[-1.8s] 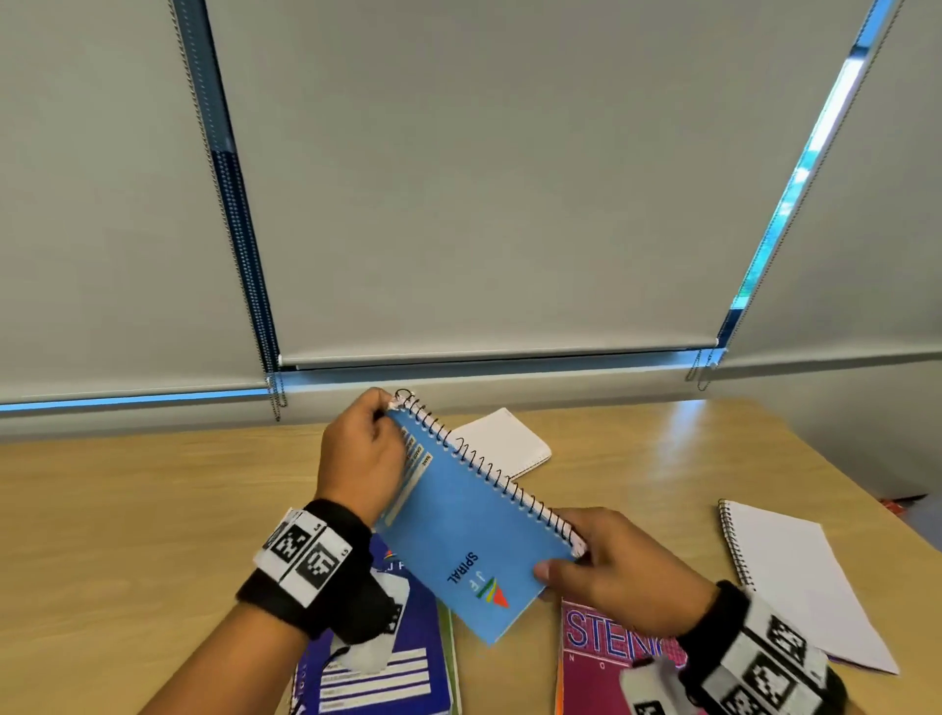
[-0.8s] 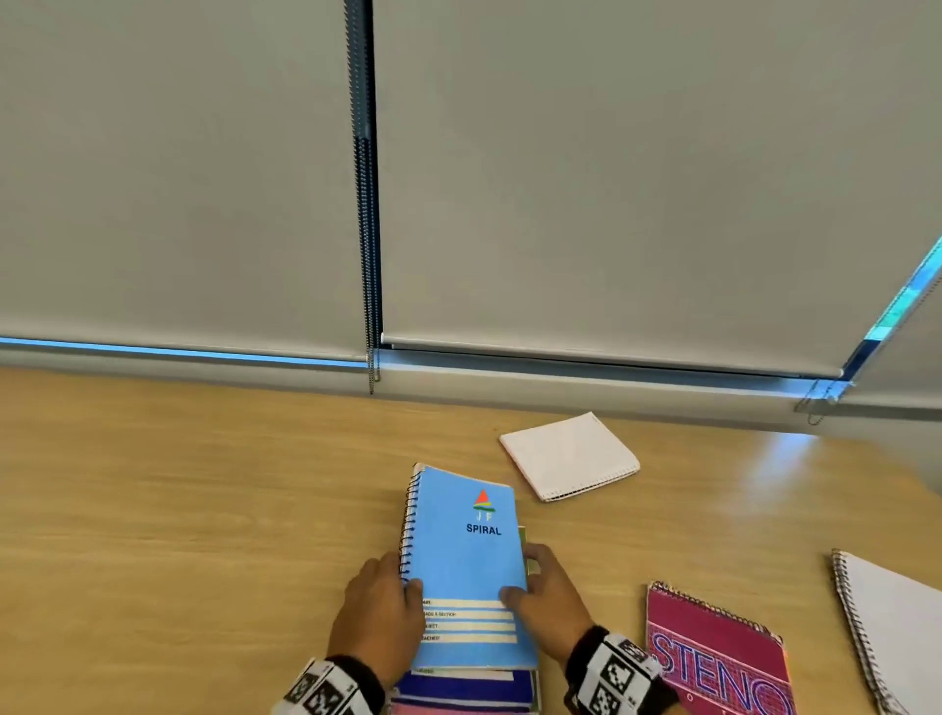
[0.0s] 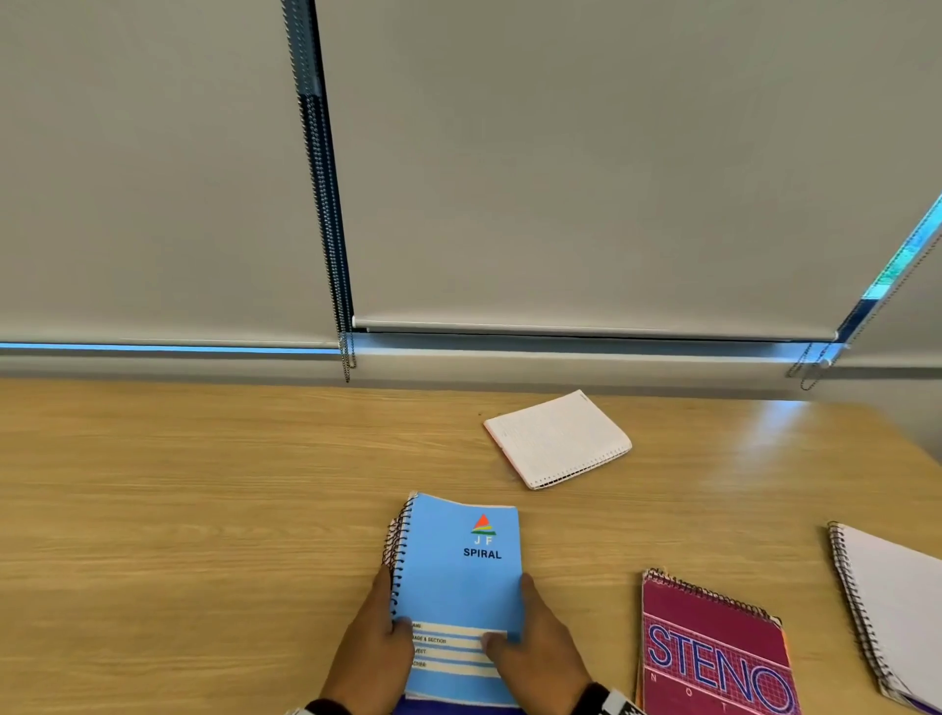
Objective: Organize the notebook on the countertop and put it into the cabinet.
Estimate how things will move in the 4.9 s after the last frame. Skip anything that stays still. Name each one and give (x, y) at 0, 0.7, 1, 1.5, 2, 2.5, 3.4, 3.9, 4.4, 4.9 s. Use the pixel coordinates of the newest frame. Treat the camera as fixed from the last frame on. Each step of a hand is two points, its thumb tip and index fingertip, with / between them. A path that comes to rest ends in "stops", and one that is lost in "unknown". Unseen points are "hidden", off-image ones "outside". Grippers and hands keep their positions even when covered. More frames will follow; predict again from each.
pink spiral notebook: (558, 439) (558, 439) (558, 423) (564, 408) (543, 454) (525, 513) (518, 630) (512, 598) (467, 603) (466, 606)
left hand: (404, 614)/(410, 547) (445, 537)/(433, 496) (459, 559)/(459, 522) (459, 483)/(467, 462) (520, 470)/(532, 380) (474, 507)/(469, 488) (416, 507)/(437, 490) (450, 514)/(445, 481) (421, 552)/(406, 484) (418, 552)/(409, 516)
right hand: (487, 625)/(519, 559) (517, 465)/(543, 437) (536, 471)/(536, 458) (614, 388)/(595, 372) (621, 364)/(599, 347) (590, 427)/(567, 417) (587, 504)/(555, 499) (606, 474)/(550, 465) (530, 607)/(514, 553) (504, 580)/(504, 542)

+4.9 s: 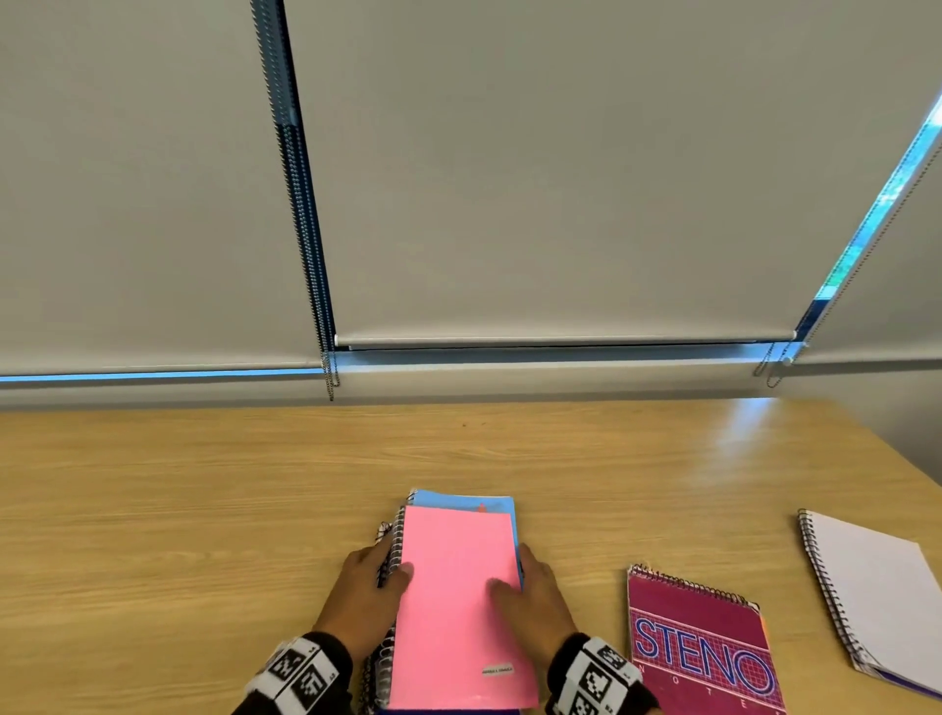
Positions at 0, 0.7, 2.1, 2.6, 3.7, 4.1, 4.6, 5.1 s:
pink spiral notebook: (458, 607) (447, 583) (476, 593) (455, 601) (467, 609) stops
dark blue JF spiral notebook: (876, 597) (876, 597) (876, 597) (876, 597) (876, 597) outside outside (671, 475)
left hand: (409, 561)/(398, 527) (382, 583)/(399, 559) (391, 603)/(396, 548) (389, 605)/(393, 558) (732, 619)/(735, 602) (816, 643)/(809, 626) (835, 584)/(811, 515) (605, 579)/(602, 506)
right hand: (494, 583)/(493, 547) (525, 512)/(520, 494) (517, 538)/(518, 546) (494, 547)/(498, 543) (853, 566)/(918, 562) (873, 616)/(921, 609) (838, 489)/(813, 479) (651, 430)/(601, 435)

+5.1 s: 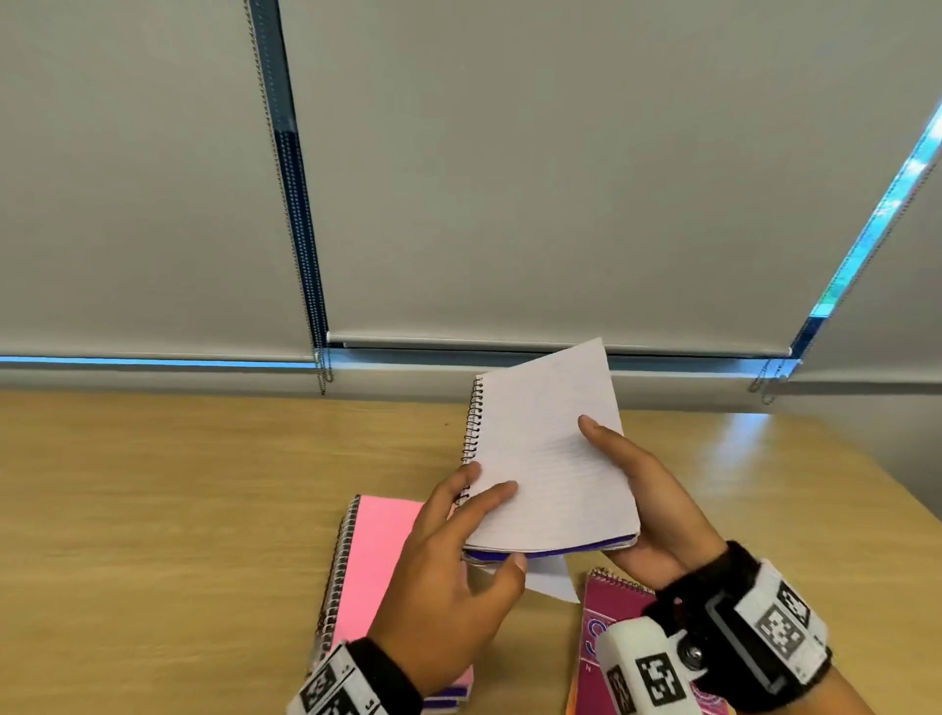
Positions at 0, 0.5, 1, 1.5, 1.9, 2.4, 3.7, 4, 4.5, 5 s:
dark blue JF spiral notebook: (548, 454) (409, 431) (429, 421) (333, 394) (467, 419) (428, 552) (405, 594) (386, 583) (377, 610) (550, 658)
stack of spiral notebooks: (449, 696) (449, 696) (449, 696) (449, 696) (449, 696) (449, 696) (339, 547) (392, 470) (382, 496) (482, 569)
left hand: (525, 564)/(529, 495) (383, 546)/(399, 484) (402, 500)/(390, 449) (303, 428)/(329, 395) (376, 477)/(389, 460) (382, 552)/(384, 529) (365, 639)/(358, 547) (343, 646)/(348, 522) (325, 623)/(338, 531) (513, 607)/(507, 581)
right hand: (581, 426)/(537, 429) (381, 523)/(378, 461) (415, 503)/(384, 491) (459, 479)/(440, 483) (471, 451)/(453, 433) (444, 550)/(455, 523) (424, 602)/(432, 551) (431, 559)/(435, 495) (413, 600)/(424, 535) (553, 622)/(577, 612)

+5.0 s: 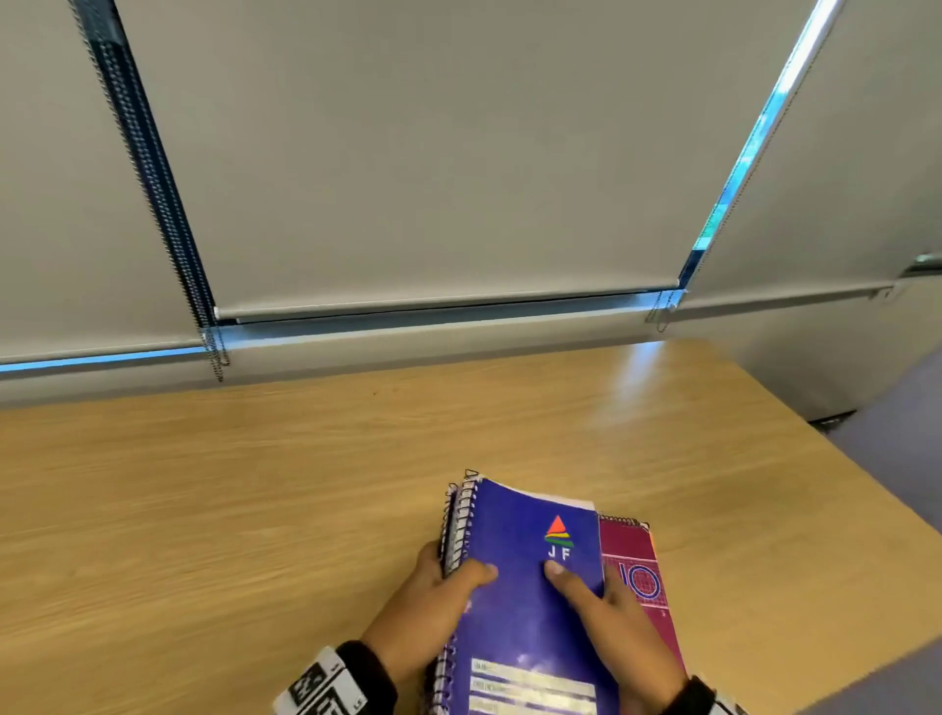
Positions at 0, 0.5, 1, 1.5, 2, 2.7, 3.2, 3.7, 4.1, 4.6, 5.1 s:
dark blue JF spiral notebook: (527, 604) (620, 584) (622, 585) (638, 589) (636, 616) (612, 664) outside outside (567, 682) (536, 621) (523, 590)
stack of spiral notebooks: (447, 538) (590, 503) (613, 506) (648, 509) (672, 541) hidden outside outside outside outside outside
magenta STENO notebook: (636, 582) hidden hidden hidden outside hidden hidden hidden outside outside (549, 685)
left hand: (489, 569)/(473, 543) (594, 536)/(570, 548) (609, 555)/(552, 534) (636, 577)/(578, 538) (626, 610)/(569, 542) outside/(522, 625) unknown
right hand: (527, 572)/(541, 554) (632, 552)/(641, 550) (630, 567)/(629, 573) (646, 567)/(649, 559) (682, 601)/(650, 562) outside unknown

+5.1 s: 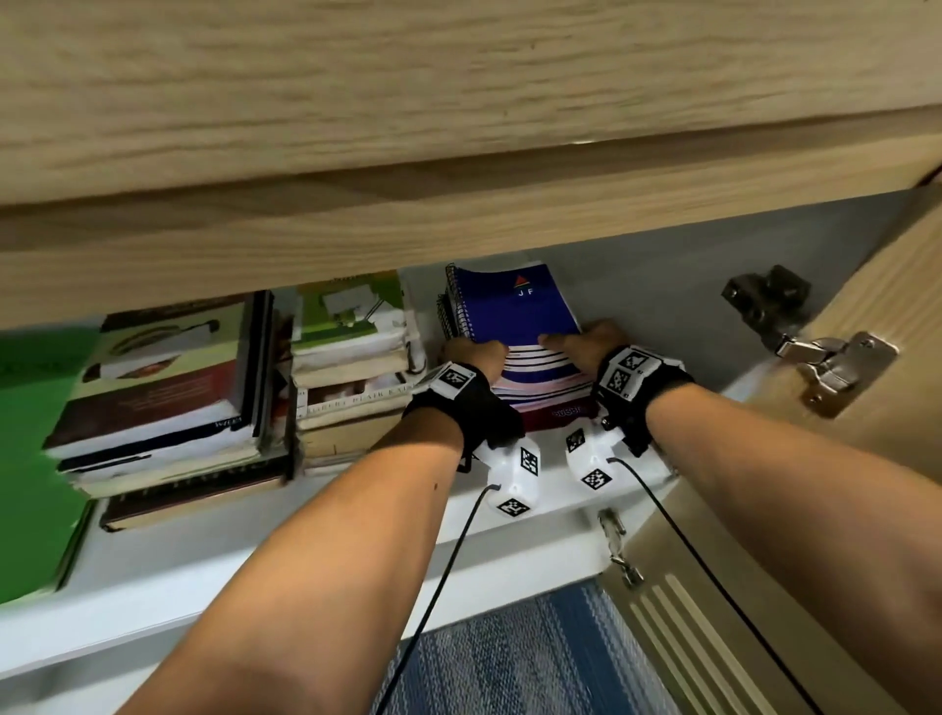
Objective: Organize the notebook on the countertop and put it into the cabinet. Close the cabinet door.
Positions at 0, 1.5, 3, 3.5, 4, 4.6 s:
dark blue JF spiral notebook: (518, 327) hidden (466, 132) hidden hidden hidden
stack of spiral notebooks: (542, 401) hidden (515, 296) (515, 296) hidden hidden
magenta STENO notebook: (552, 417) (533, 405) (533, 405) (533, 405) (533, 405) hidden
wooden cabinet door: (824, 486) (824, 486) (824, 486) outside outside (624, 535)

